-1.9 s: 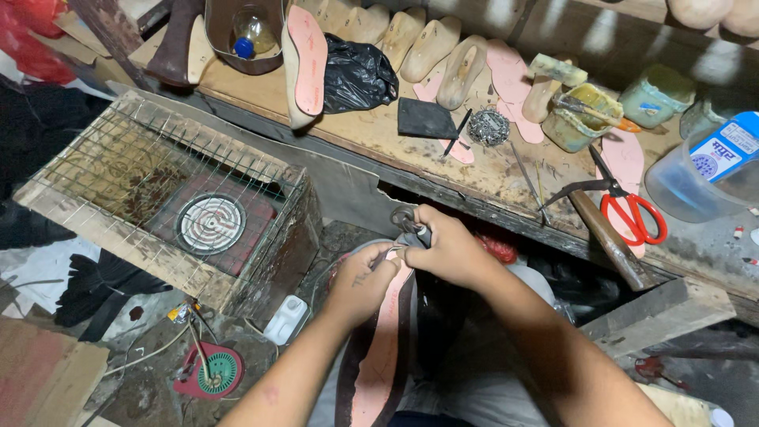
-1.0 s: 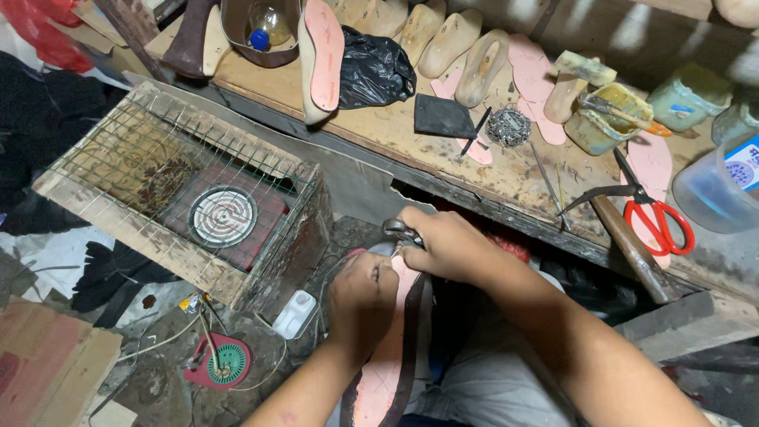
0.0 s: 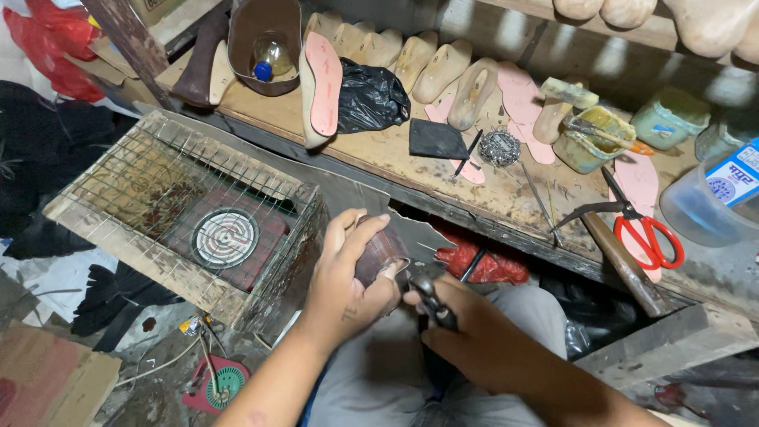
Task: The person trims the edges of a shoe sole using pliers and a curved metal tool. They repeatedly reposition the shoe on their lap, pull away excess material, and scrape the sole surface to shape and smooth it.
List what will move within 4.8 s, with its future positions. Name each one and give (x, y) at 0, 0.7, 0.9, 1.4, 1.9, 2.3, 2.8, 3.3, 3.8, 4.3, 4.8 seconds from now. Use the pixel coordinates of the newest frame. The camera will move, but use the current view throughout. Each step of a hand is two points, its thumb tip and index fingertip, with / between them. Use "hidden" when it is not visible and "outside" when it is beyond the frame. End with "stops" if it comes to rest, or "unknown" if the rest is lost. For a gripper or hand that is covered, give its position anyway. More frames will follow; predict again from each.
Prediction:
brown shoe on a last with pink sole: (379, 261) (398, 277) (386, 276) (371, 271) (384, 276) (391, 278) (389, 280) (371, 292) (360, 280) (353, 284) (366, 284)
metal pincer pliers with grey handles: (435, 306) (441, 316) (422, 308) (393, 325) (442, 316) (427, 320) (429, 315) (408, 316) (390, 294) (381, 293) (399, 300)
left hand: (390, 268)/(381, 215) (399, 299)/(398, 245) (390, 297)/(385, 243) (371, 290)/(379, 248) (386, 299)/(396, 264) (397, 308)/(409, 260) (400, 305)/(401, 258) (373, 291)/(381, 251) (364, 269)/(365, 239) (355, 281)/(364, 244) (369, 288)/(370, 249)
right hand: (428, 327)/(411, 299) (438, 333)/(442, 298) (409, 315)/(422, 287) (393, 336)/(376, 340) (424, 332)/(411, 323) (427, 342)/(423, 309) (436, 330)/(448, 321) (415, 332)/(428, 318) (383, 305)/(391, 287) (383, 319)/(388, 301) (395, 317)/(407, 301)

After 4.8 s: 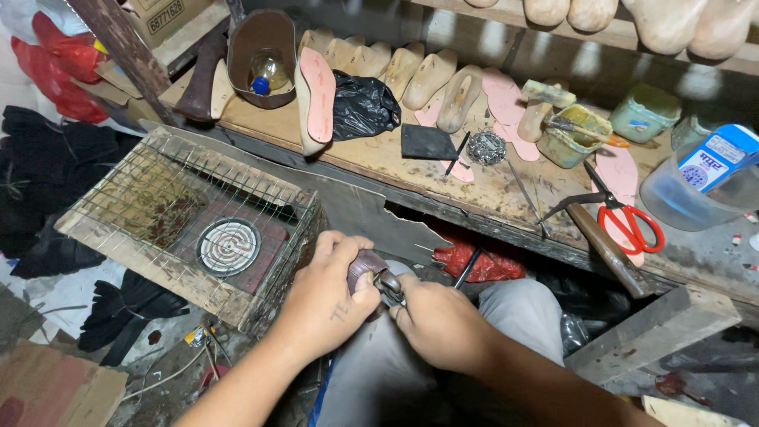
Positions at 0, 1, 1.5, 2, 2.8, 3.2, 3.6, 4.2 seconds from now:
brown shoe on a last with pink sole: (365, 279) (356, 281) (357, 281) (355, 284) (352, 283) (352, 286) (351, 288) (357, 284)
metal pincer pliers with grey handles: (397, 294) (388, 282) (386, 283) (381, 288) (374, 297) (368, 304) (364, 307) (365, 316)
left hand: (368, 282)/(367, 245) (359, 270)/(363, 247) (361, 269)/(364, 247) (355, 276)/(358, 255) (352, 284)/(350, 260) (345, 287)/(339, 261) (342, 288)/(334, 263) (343, 290)/(337, 267)
right hand: (394, 310)/(405, 295) (394, 295)/(395, 282) (393, 298)/(395, 292) (378, 304)/(391, 297) (378, 316)/(392, 302) (359, 324)/(374, 308) (355, 330)/(366, 316) (360, 333)/(377, 320)

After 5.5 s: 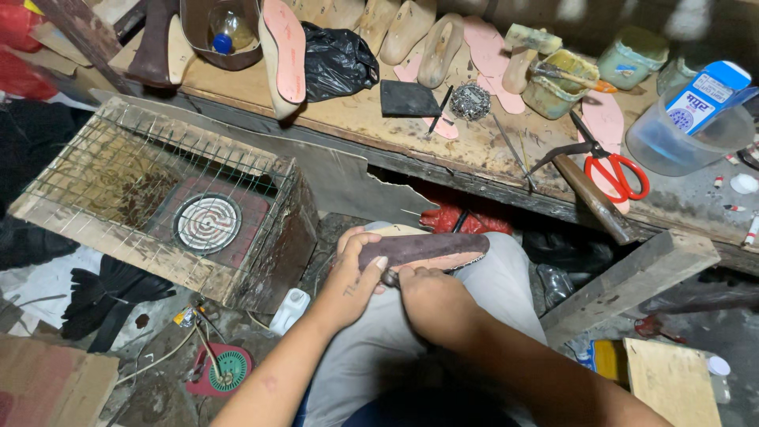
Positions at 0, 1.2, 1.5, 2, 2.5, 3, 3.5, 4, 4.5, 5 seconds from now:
brown shoe on a last with pink sole: (421, 253) (430, 253) (431, 250) (431, 254) (434, 249) (433, 249) (364, 252) (369, 294) (336, 301) (343, 308)
metal pincer pliers with grey handles: (397, 281) (485, 156) (485, 156) (485, 156) (485, 156) (485, 156) (485, 156) (485, 156) (494, 151) (387, 221)
curved-head hammer with wooden handle: (585, 189) (585, 189) (585, 182) (454, 238) (437, 254) (431, 240) (587, 167) (594, 173) stops
left hand: (381, 263)/(375, 237) (399, 272)/(380, 238) (400, 277)/(386, 227) (403, 283)/(389, 235) (406, 278)/(394, 233) (409, 278)/(397, 231) (342, 232)/(336, 194) (341, 245)/(346, 209) (366, 260)/(357, 216) (375, 265)/(363, 230)
right hand: (417, 299)/(413, 284) (528, 171)/(542, 151) (573, 199)/(588, 175) (462, 280)/(452, 247) (442, 279)/(434, 243) (438, 261)/(438, 223) (586, 184)/(595, 154) (467, 187)/(488, 150) (491, 154)/(482, 145) (379, 246)/(385, 222)

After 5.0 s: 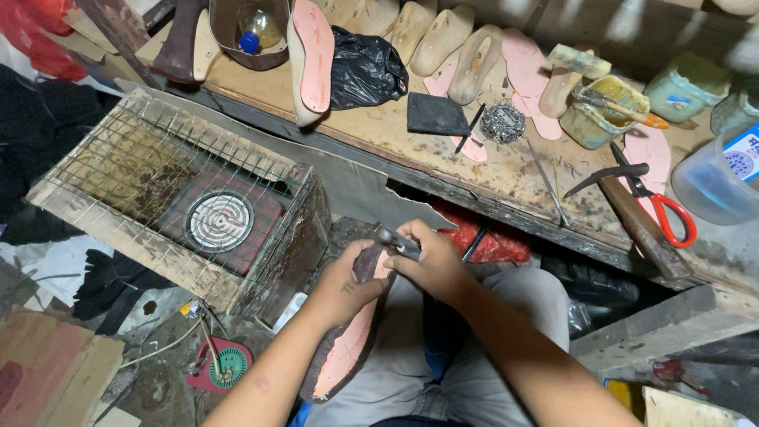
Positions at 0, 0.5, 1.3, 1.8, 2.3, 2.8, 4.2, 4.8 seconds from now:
brown shoe on a last with pink sole: (347, 326) (355, 331) (363, 312) (352, 332) (348, 331) (347, 332) (369, 276) (373, 281)
metal pincer pliers with grey handles: (401, 243) (419, 250) (418, 277) (413, 271) (413, 273) (415, 277) (409, 265) (410, 278)
left hand: (384, 284)/(375, 246) (391, 296)/(381, 238) (389, 302)/(396, 248) (389, 274)/(389, 244) (390, 271)/(394, 249) (393, 275)/(398, 256) (376, 258)/(380, 222) (382, 274)/(380, 231)
right hand: (390, 264)/(398, 240) (418, 263)/(419, 245) (422, 291)/(422, 284) (415, 288)/(418, 274) (409, 291)/(415, 278) (411, 298)/(421, 286) (419, 269)/(418, 259) (436, 292)/(435, 278)

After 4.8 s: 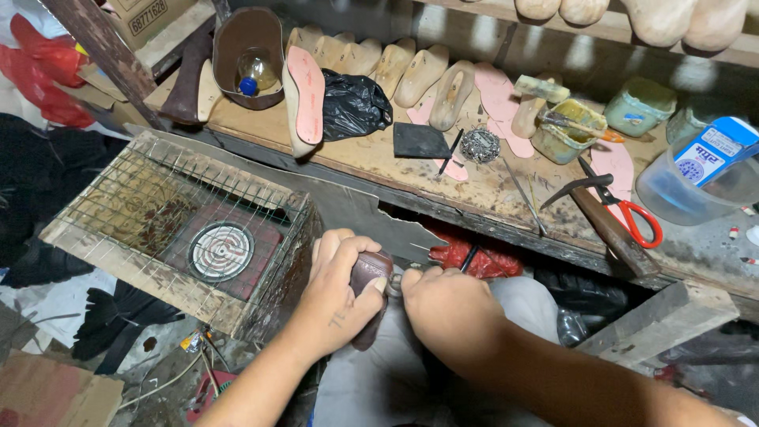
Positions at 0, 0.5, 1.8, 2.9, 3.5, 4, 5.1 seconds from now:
brown shoe on a last with pink sole: (369, 294) (369, 290) (366, 285) (383, 310) (411, 305) (428, 305) (418, 307)
metal pincer pliers with grey handles: (401, 285) (395, 287) (394, 286) (491, 196) (501, 203) stops
curved-head hammer with wooden handle: (604, 221) (604, 221) (604, 221) (604, 221) (599, 212) (571, 282) (576, 360)
left hand: (377, 287)/(373, 247) (370, 292)/(368, 252) (374, 289)/(365, 250) (391, 321)/(360, 253) (410, 302)/(419, 247) (433, 308)/(446, 277) (453, 337)/(450, 285)
right hand: (430, 304)/(428, 291) (411, 300)/(412, 288) (427, 300)/(420, 285) (490, 212)/(499, 180) (590, 224)/(617, 206) (563, 295)/(555, 293) (509, 343)/(521, 310)

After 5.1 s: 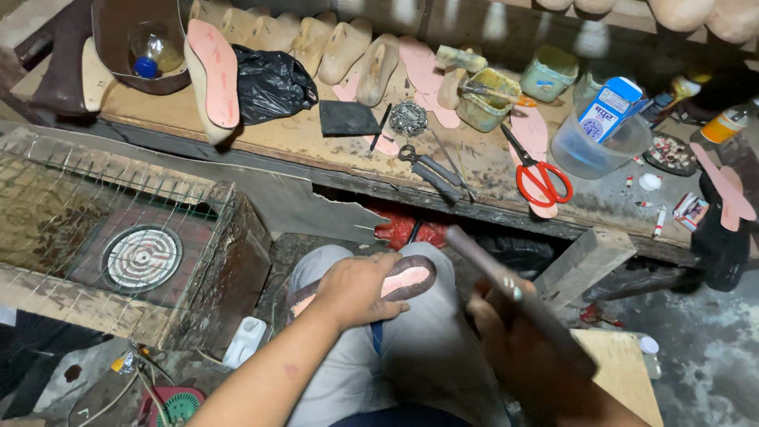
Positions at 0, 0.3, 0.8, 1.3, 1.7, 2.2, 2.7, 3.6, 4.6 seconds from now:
brown shoe on a last with pink sole: (365, 286) (358, 282) (360, 287) (359, 283) (356, 282) (373, 274) (331, 315) (340, 300) (337, 310)
curved-head hammer with wooden handle: (508, 311) (481, 269) (466, 306) (499, 302) (450, 298) (471, 259) (391, 288) (421, 250) (367, 260)
left hand: (402, 309)/(395, 260) (394, 306)/(404, 248) (395, 307)/(409, 255) (393, 301)/(406, 251) (394, 301)/(408, 253) (383, 301)/(368, 240) (346, 337)/(327, 293) (356, 317)/(331, 250) (355, 335)/(361, 258)
right hand: (452, 306)/(460, 273) (466, 286)/(469, 294) (460, 313)/(479, 311) (444, 297)/(459, 284) (447, 306)/(464, 303) (441, 277)/(441, 247) (366, 324)/(354, 298) (415, 263)/(403, 229) (365, 303)/(348, 269)

